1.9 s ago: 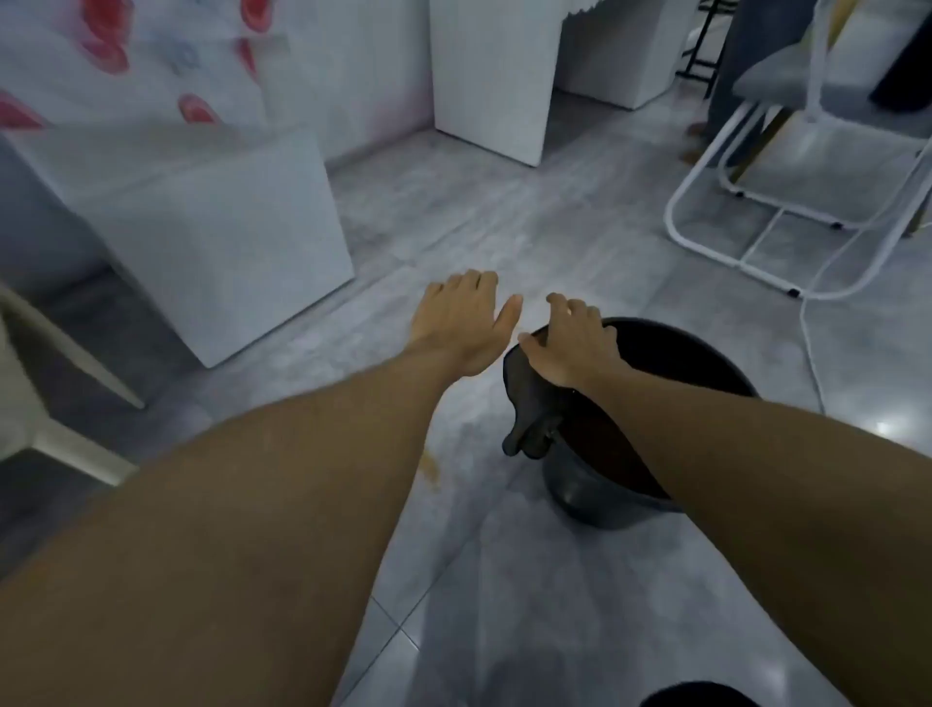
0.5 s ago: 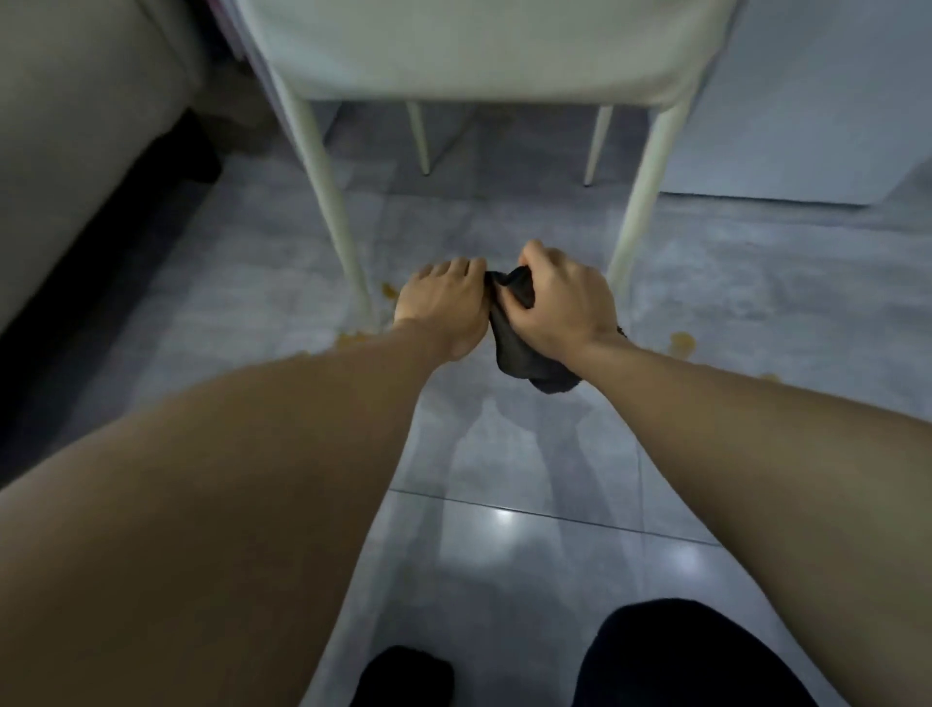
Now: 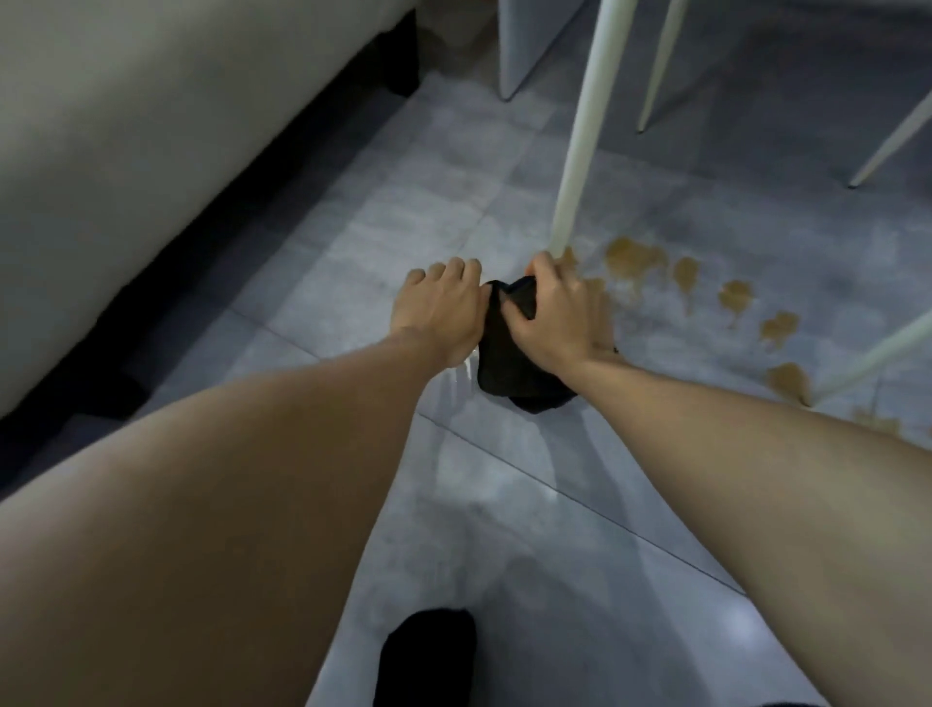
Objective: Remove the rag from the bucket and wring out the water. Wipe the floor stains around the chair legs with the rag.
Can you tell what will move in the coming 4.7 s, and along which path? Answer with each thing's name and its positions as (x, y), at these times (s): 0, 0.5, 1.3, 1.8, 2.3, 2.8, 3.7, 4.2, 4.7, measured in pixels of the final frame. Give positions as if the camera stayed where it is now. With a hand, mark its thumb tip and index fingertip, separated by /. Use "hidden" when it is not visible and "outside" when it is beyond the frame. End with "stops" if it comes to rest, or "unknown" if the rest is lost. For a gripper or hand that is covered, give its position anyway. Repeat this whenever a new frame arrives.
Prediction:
dark gray rag: (524, 350) (533, 346) (487, 329) (455, 331) (449, 324) (472, 307) (644, 319) (612, 257) (588, 262)
left hand: (482, 286)/(465, 281) (440, 340)/(409, 324) (411, 335)/(383, 312) (414, 333)/(381, 307) (414, 329)/(374, 307) (421, 335)/(399, 309) (520, 290)/(513, 266) (519, 283)/(510, 256) (522, 284)/(512, 256)
right hand: (501, 294)/(532, 283) (459, 337)/(525, 312) (428, 347)/(486, 298) (412, 351)/(432, 307) (416, 344)/(420, 307) (432, 324)/(451, 285) (596, 321)/(627, 290) (569, 255)/(597, 231) (546, 263)/(566, 239)

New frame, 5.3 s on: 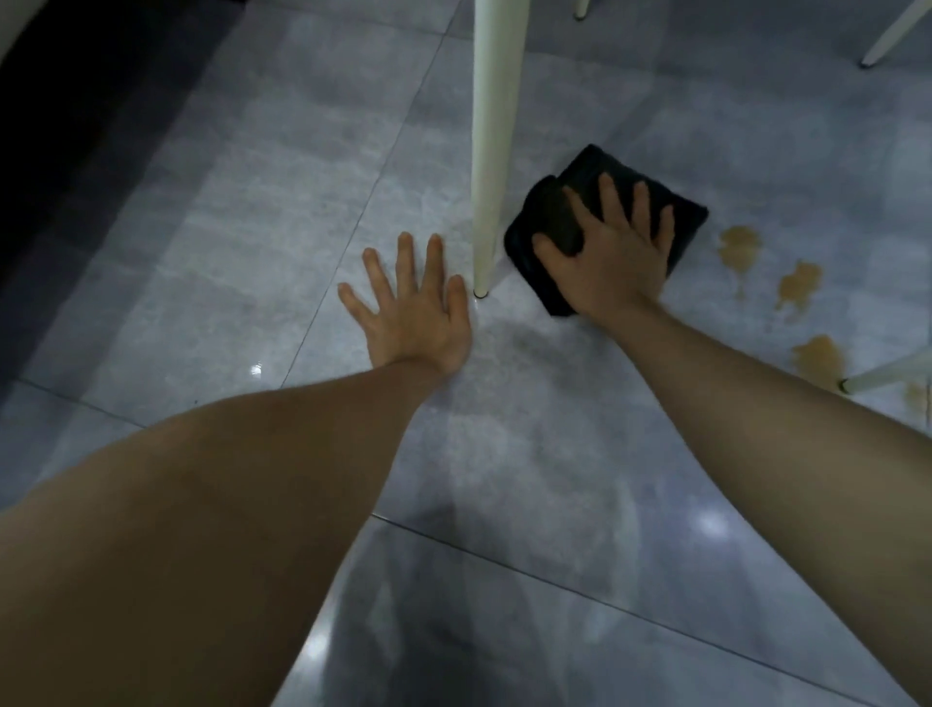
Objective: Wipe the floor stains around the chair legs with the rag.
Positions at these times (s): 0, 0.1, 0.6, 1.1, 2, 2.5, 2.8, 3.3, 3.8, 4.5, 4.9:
dark gray rag: (600, 227) (587, 238) (689, 369) (780, 284) (761, 231) (722, 338) (888, 523) outside outside outside outside
left hand: (455, 277)/(431, 235) (455, 279)/(431, 237) (478, 325)/(469, 315) (611, 277)/(594, 229) (602, 272)/(593, 222) (602, 272)/(594, 228) (634, 312)/(624, 264) (832, 436)/(803, 358) (835, 432)/(809, 354) outside outside
right hand: (539, 237)/(571, 192) (527, 250)/(556, 204) (629, 373)/(661, 319) (709, 267)/(799, 241) (691, 225)/(738, 187) (661, 348)/(695, 293) (816, 515)/(851, 457) (928, 521)/outside outside outside outside

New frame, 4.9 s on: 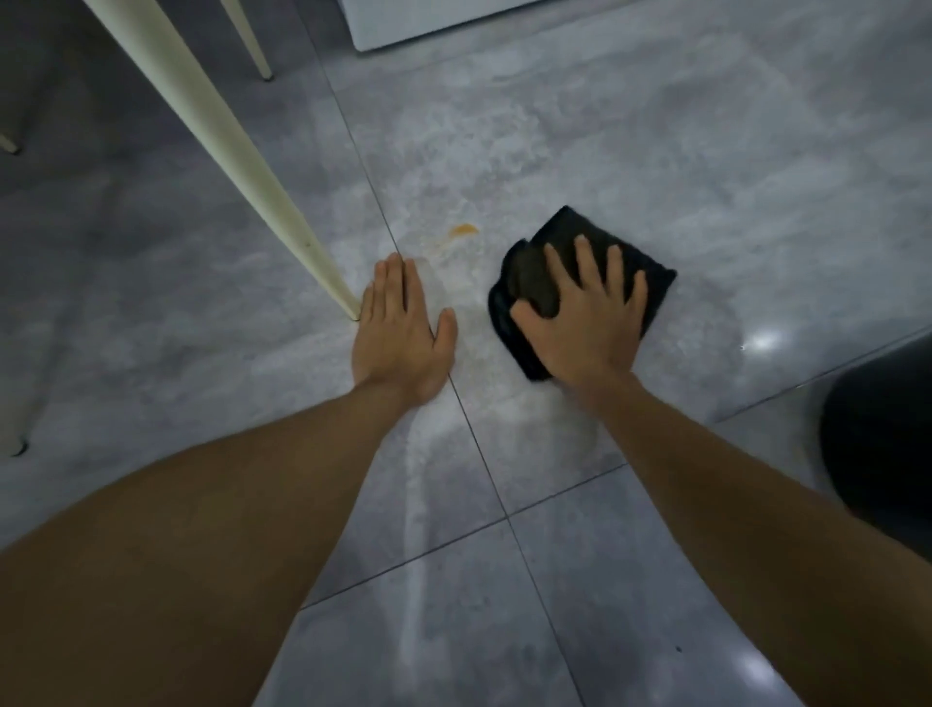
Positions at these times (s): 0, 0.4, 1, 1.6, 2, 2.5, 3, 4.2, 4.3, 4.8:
dark gray rag: (577, 292) (539, 241) (476, 240) (549, 263) (627, 338) (447, 392) (227, 460) (85, 632) (72, 643) (97, 649)
left hand: (444, 308)/(402, 259) (439, 309)/(399, 262) (436, 314)/(400, 262) (434, 305)/(406, 257) (430, 316)/(432, 295) (309, 439)/(280, 396) (120, 533)/(95, 494) outside outside (57, 583)/(4, 597)
right hand: (521, 302)/(553, 254) (477, 256)/(512, 211) (434, 262)/(445, 216) (488, 280)/(519, 232) (560, 351)/(597, 297) (385, 428)/(413, 361) (163, 529)/(184, 446) outside/(24, 649) outside/(15, 643) (74, 565)/(85, 551)

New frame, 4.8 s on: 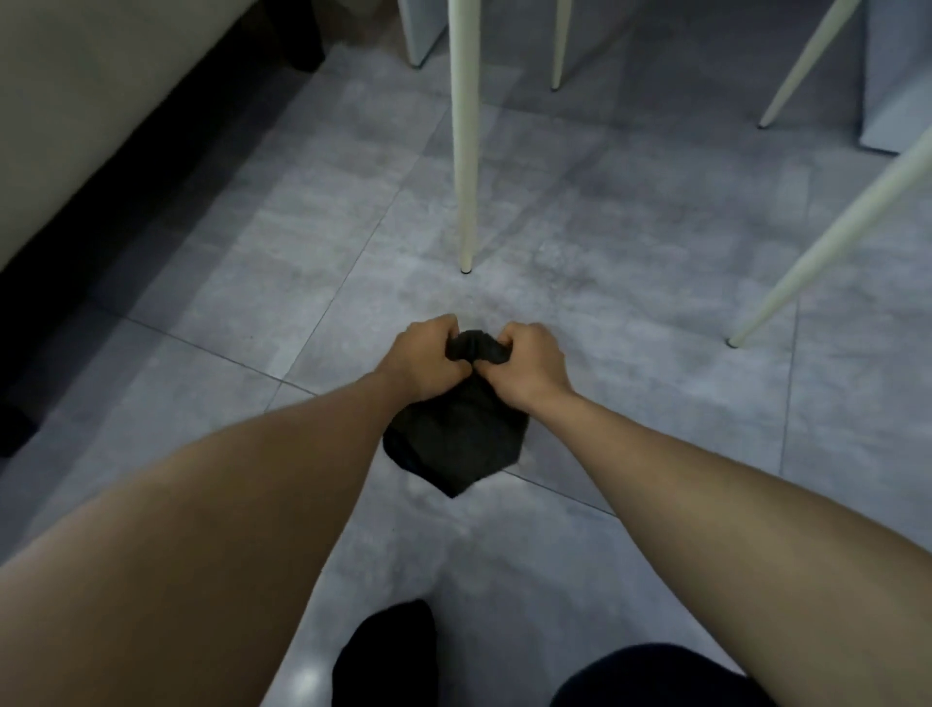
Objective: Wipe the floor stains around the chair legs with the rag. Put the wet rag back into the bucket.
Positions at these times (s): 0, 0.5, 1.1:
dark gray rag: (459, 417) (760, 371) outside
left hand: (463, 364)/(450, 351) (771, 314)/(787, 281) unknown
right hand: (476, 362)/(496, 360) (807, 335)/(853, 356) unknown

